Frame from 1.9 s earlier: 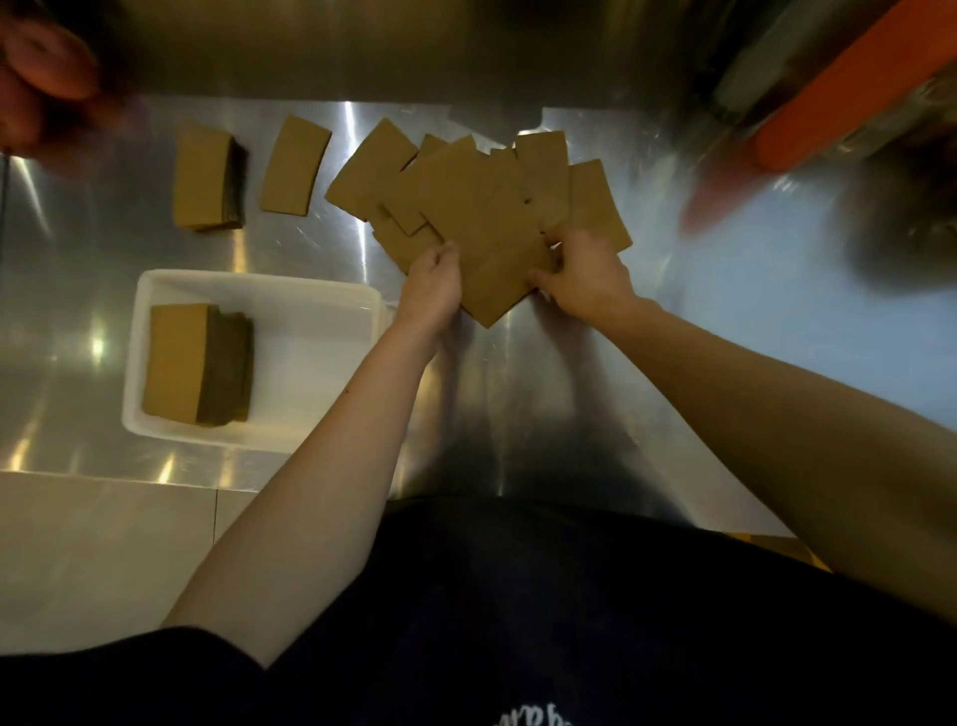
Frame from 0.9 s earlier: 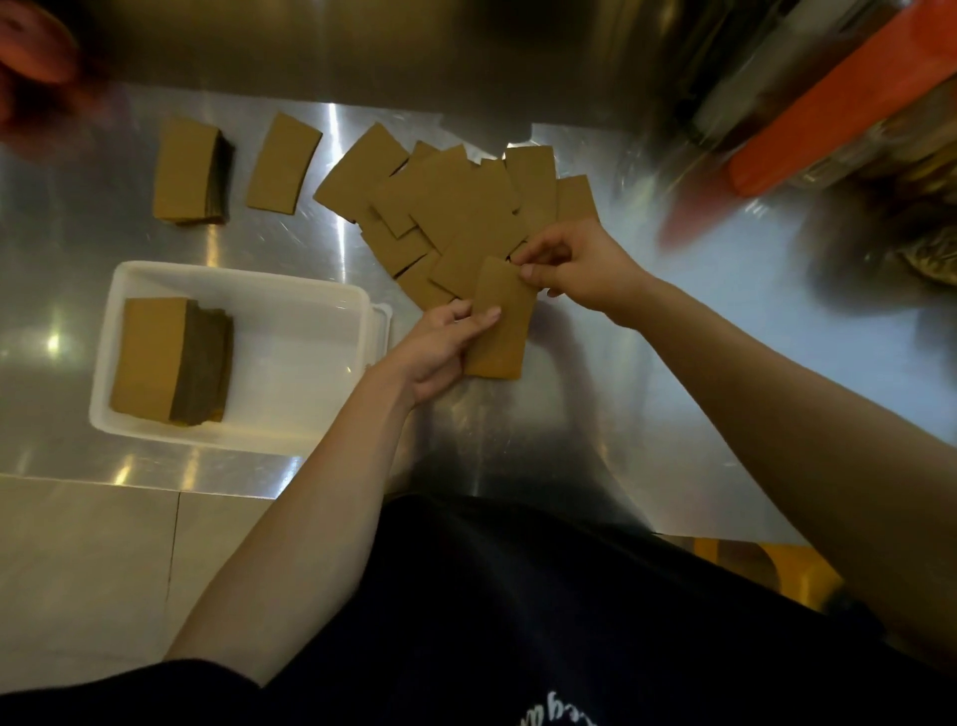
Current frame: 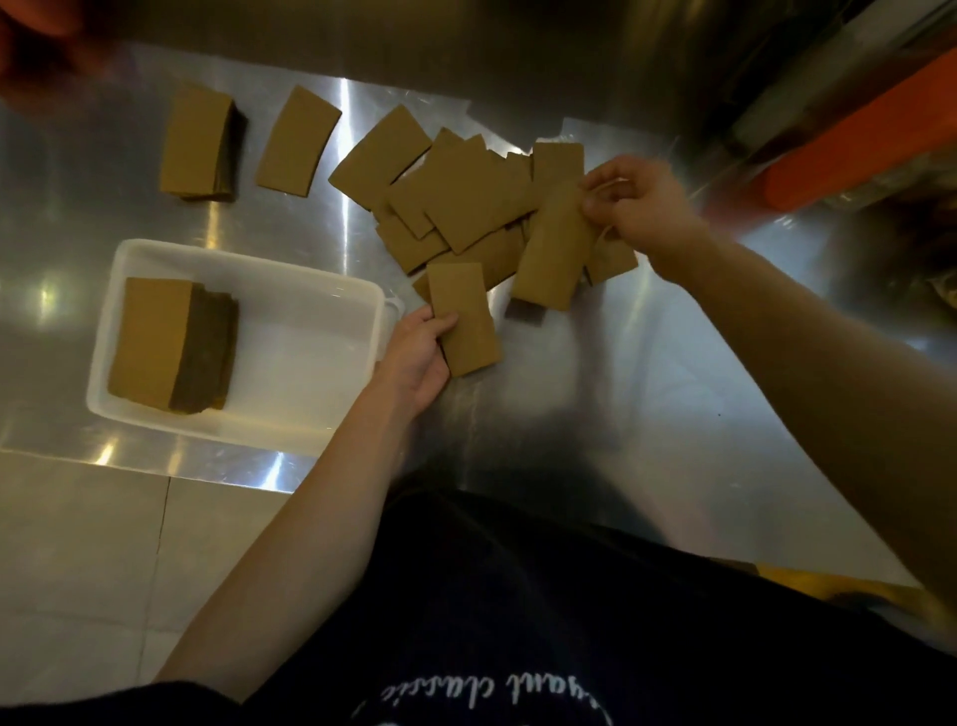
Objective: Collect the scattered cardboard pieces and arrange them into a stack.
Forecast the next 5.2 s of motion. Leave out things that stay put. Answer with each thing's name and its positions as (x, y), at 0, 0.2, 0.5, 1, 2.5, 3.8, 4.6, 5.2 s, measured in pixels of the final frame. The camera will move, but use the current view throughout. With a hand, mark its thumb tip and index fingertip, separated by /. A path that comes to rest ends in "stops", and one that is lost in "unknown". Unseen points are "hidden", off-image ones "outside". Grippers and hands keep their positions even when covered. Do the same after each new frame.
stack of brown cardboard sleeves: (464, 317) (485, 319) (512, 309) (501, 305) (475, 307) (491, 331) (482, 311) (474, 334)
brown cardboard sleeve: (556, 247) (535, 289) (514, 304) hidden hidden hidden hidden hidden
brown cardboard sleeve: (609, 254) (609, 254) (609, 254) (619, 220) hidden hidden hidden hidden
brown cardboard sleeve: (558, 168) (558, 168) (558, 168) (558, 168) (557, 210) (518, 258) (483, 302) hidden
brown cardboard sleeve: (478, 205) (478, 205) (478, 205) (478, 205) (478, 205) (478, 205) (488, 202) (512, 257)
left hand: (455, 312)/(463, 302) (486, 302)/(498, 297) (512, 321)/(514, 301) (509, 302)/(508, 278) (478, 287)/(480, 250) (506, 281)/(498, 247) (486, 297)/(487, 251) (443, 249)/(491, 265)
right hand: (581, 209)/(577, 192) (545, 245)/(544, 231) (549, 237)/(561, 214) (579, 240)/(601, 174) (563, 190)/(576, 158) (565, 217)/(556, 207) (517, 193)/(542, 173) (529, 213)/(523, 207)

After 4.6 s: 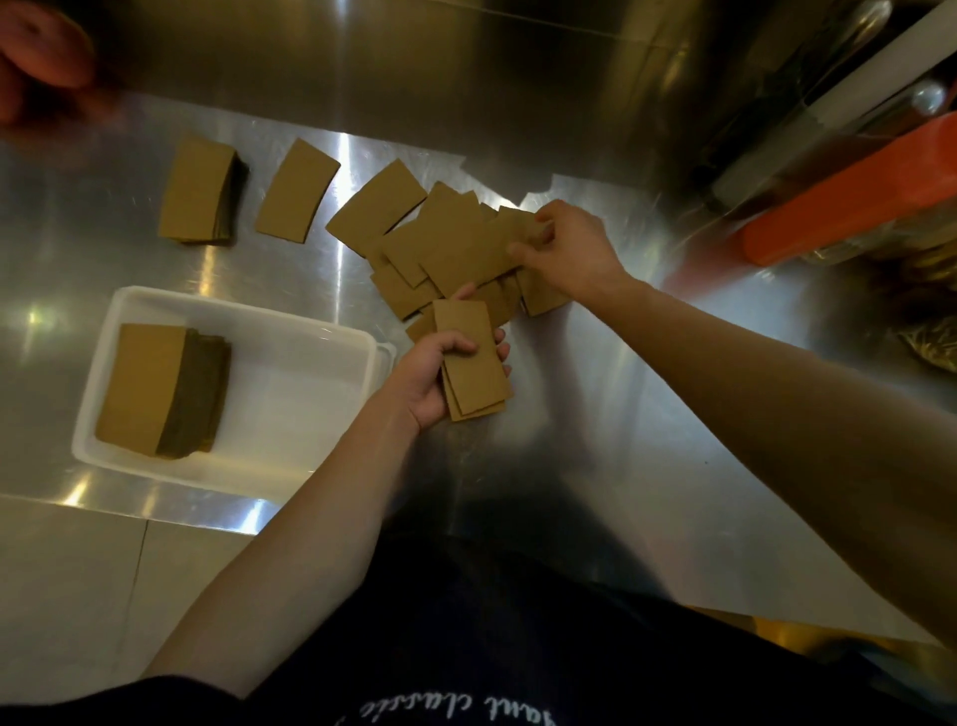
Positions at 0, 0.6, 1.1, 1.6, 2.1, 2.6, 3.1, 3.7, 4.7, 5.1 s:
stack of brown cardboard sleeves: (471, 358) (463, 380) (461, 391) (451, 397) (469, 415) (467, 394) (456, 413) (475, 419) (446, 425) (457, 421)
brown cardboard sleeve: (478, 251) (500, 307) (463, 388) hidden hidden hidden hidden hidden hidden hidden
brown cardboard sleeve: hidden (433, 239) (433, 239) (423, 246) (488, 350) (469, 389) hidden hidden hidden hidden
brown cardboard sleeve: hidden hidden (426, 290) (426, 290) (426, 290) (426, 290) (419, 291) (507, 356) (445, 429) hidden
brown cardboard sleeve: hidden hidden hidden (453, 331) (453, 331) (453, 331) (453, 331) (453, 331) (466, 330) (516, 344)
left hand: (475, 345)/(477, 300) (434, 299)/(481, 312) (467, 360)/(464, 334) (415, 325)/(446, 345) (448, 322)/(482, 333) (463, 376)/(470, 335) (437, 346)/(456, 357) (448, 332)/(484, 346) (427, 362)/(439, 372) (427, 346)/(460, 357)
right hand: (507, 246)/(531, 226) (518, 268)/(512, 261) (494, 241)/(501, 223) (467, 225)/(472, 215) (507, 304)/(499, 292) (496, 283)/(499, 274) (442, 281)/(469, 273) (535, 300)/(525, 294) (491, 326)/(505, 281) (552, 289)/(537, 285)

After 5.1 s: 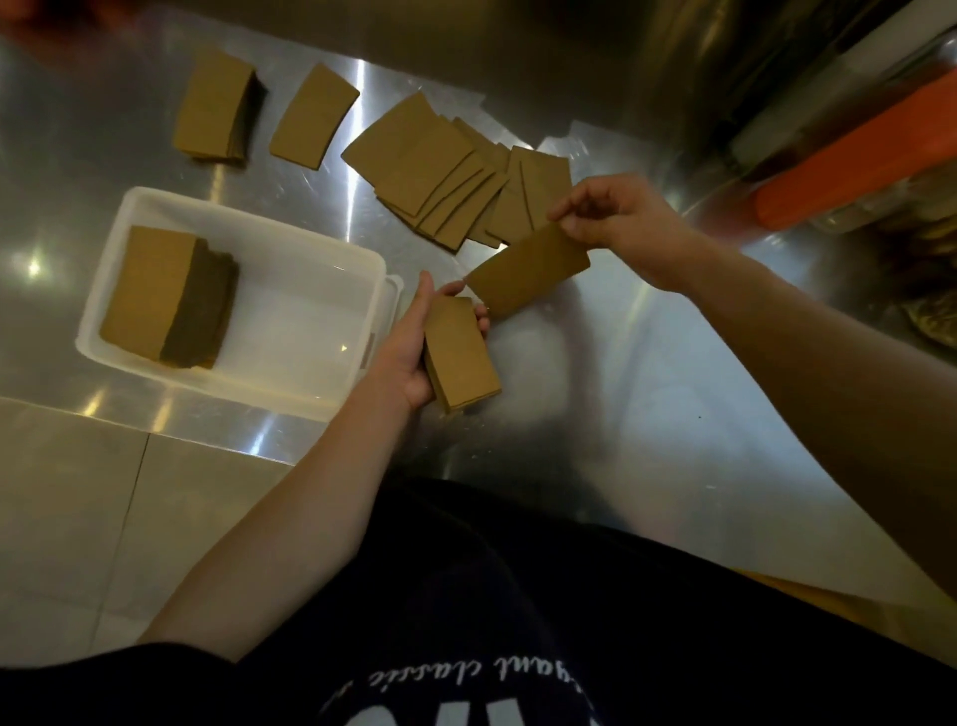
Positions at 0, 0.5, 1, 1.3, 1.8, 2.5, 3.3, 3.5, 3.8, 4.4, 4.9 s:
stack of brown cardboard sleeves: (461, 353) (475, 347) (486, 327) (484, 301) (493, 290) (485, 293) (496, 301) (486, 298) (475, 297) (500, 324) (492, 313)
brown cardboard sleeve: (526, 271) (533, 307) (490, 322) hidden hidden hidden hidden hidden hidden hidden hidden
brown cardboard sleeve: (544, 186) (544, 186) (544, 186) (544, 186) (544, 186) (563, 209) (499, 286) (488, 287) hidden hidden hidden
brown cardboard sleeve: (511, 207) (511, 207) (511, 207) (511, 207) (511, 207) (511, 207) (511, 207) (527, 203) (528, 215) (547, 269) (518, 278)
left hand: (437, 273)/(467, 291) (456, 261)/(500, 289) (497, 297)/(502, 276) (510, 259)/(490, 259) (498, 250)/(497, 235) (454, 227)/(486, 239) (488, 233)/(515, 253) (475, 232)/(498, 248) (466, 228)/(481, 248) (515, 267)/(521, 248) (499, 261)/(497, 239)
right hand: (565, 224)/(551, 218) (532, 244)/(527, 228) (519, 250)/(538, 233) (494, 330)/(517, 317) (512, 319)/(525, 314) (555, 197)/(583, 160) (521, 221)/(531, 196) (536, 202)/(566, 164) (556, 200)/(563, 171) (585, 203)/(560, 213) (533, 235)/(536, 213)

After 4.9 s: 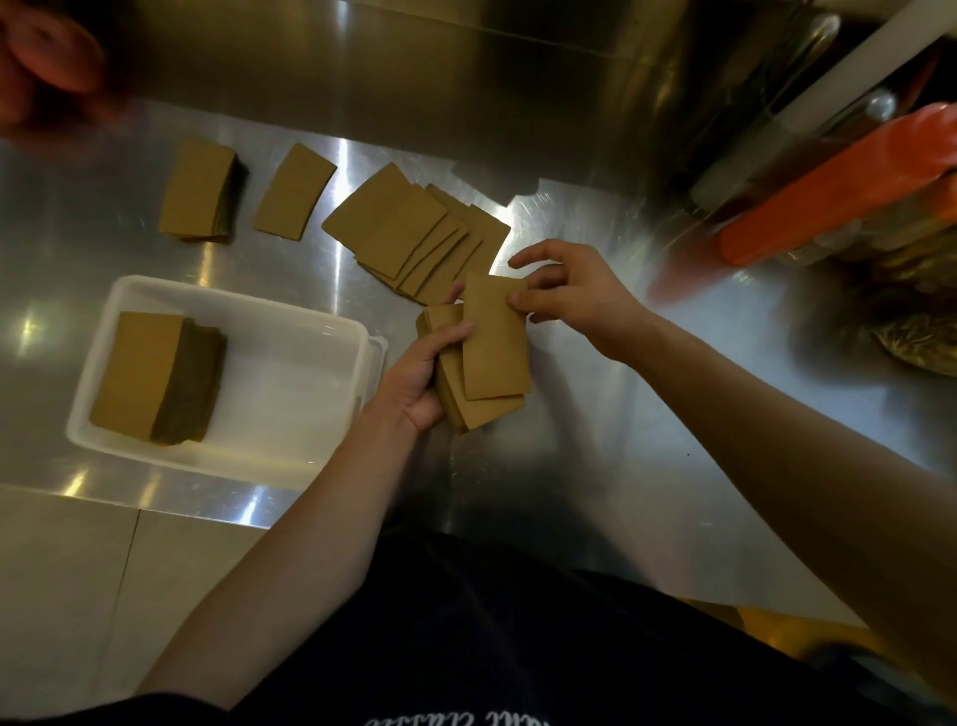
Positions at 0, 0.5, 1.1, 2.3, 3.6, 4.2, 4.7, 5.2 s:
stack of brown cardboard sleeves: (473, 371) (458, 379) (387, 373) (388, 370) (401, 367) (397, 360) (406, 368) (393, 372)
brown cardboard sleeve: (495, 335) (462, 377) hidden hidden hidden hidden hidden hidden
brown cardboard sleeve: (401, 232) (401, 232) (403, 225) (407, 235) (400, 364) hidden hidden hidden
brown cardboard sleeve: hidden hidden hidden hidden (422, 240) (444, 245) (424, 304) (389, 368)
left hand: (475, 323)/(473, 298) (445, 330)/(460, 323) (362, 319)/(377, 318) (354, 313)/(390, 320) (384, 322)/(406, 309) (374, 314)/(392, 304) (384, 295)/(423, 307) (385, 341)/(414, 314)
right hand: (506, 297)/(507, 275) (468, 239)/(468, 227) (430, 222)/(448, 191) (425, 229)/(452, 202) (409, 283)/(417, 271) (460, 231)/(483, 208) (450, 256)/(447, 254) (423, 286)/(434, 275)

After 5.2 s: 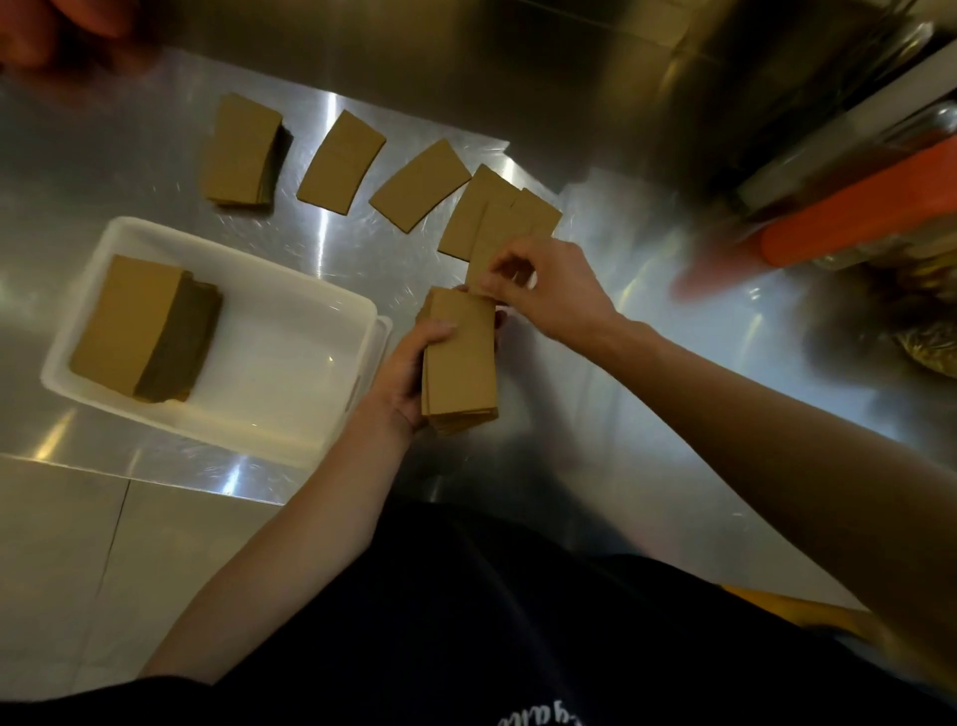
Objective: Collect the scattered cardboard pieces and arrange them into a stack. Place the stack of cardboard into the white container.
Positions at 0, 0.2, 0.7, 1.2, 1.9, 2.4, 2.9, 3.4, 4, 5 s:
stack of brown cardboard sleeves: (459, 356) (456, 351) (448, 329) (483, 334) (457, 333) (444, 339) (418, 338) (421, 339) (423, 350) (532, 396)
brown cardboard sleeve: (501, 240) (499, 249) (531, 231) (487, 327) (460, 328) hidden hidden hidden hidden hidden
brown cardboard sleeve: (538, 217) (538, 217) (538, 217) (538, 217) (534, 223) (466, 228) (412, 207) (348, 164) (401, 161) (570, 416)
brown cardboard sleeve: (420, 186) (420, 186) (420, 186) (420, 186) (420, 186) (420, 186) (400, 187) hidden hidden hidden
left hand: (463, 324)/(475, 298) (459, 326)/(461, 294) (446, 305)/(440, 275) (485, 315)/(478, 306) (463, 310)/(458, 313) (447, 316)/(444, 319) (418, 322)/(418, 310) (416, 331)/(424, 318) (419, 337)/(420, 329) (560, 385)/(536, 349)
right hand: (491, 270)/(498, 259) (502, 251)/(535, 213) (565, 209)/(571, 197) (491, 289)/(495, 277) (527, 219)/(556, 186) (472, 226)/(508, 184) (418, 198)/(461, 136) (351, 157)/(372, 113) (429, 167)/(436, 129) (564, 372)/(564, 314)

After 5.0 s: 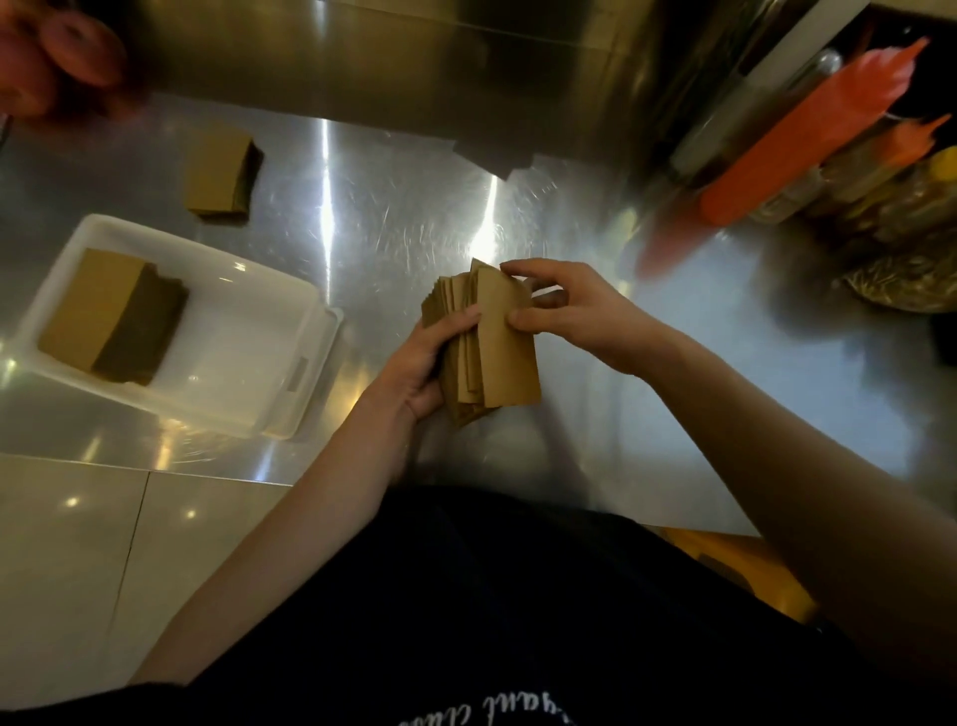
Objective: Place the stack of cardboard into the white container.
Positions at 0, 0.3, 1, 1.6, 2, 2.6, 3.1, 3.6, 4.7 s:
stack of brown cardboard sleeves: (481, 338) (498, 331) (533, 333) (544, 335) (544, 332) (549, 336) (561, 336) (563, 336) (577, 343)
brown cardboard sleeve: (505, 335) (525, 330) hidden hidden hidden hidden hidden hidden hidden
left hand: (494, 310)/(486, 302) (512, 303)/(497, 289) (537, 338)/(510, 288) (533, 369)/(513, 295) (544, 331)/(521, 303) (531, 315)/(529, 303) (546, 321)/(534, 304) (544, 308)/(541, 295) (559, 312)/(569, 322)
right hand: (505, 310)/(504, 263) (519, 311)/(508, 311) (553, 331)/(546, 299) (556, 366)/(554, 314) (569, 327)/(554, 311) (573, 314)/(548, 315) (586, 313)/(560, 307) (586, 321)/(559, 318) (598, 314)/(570, 309)

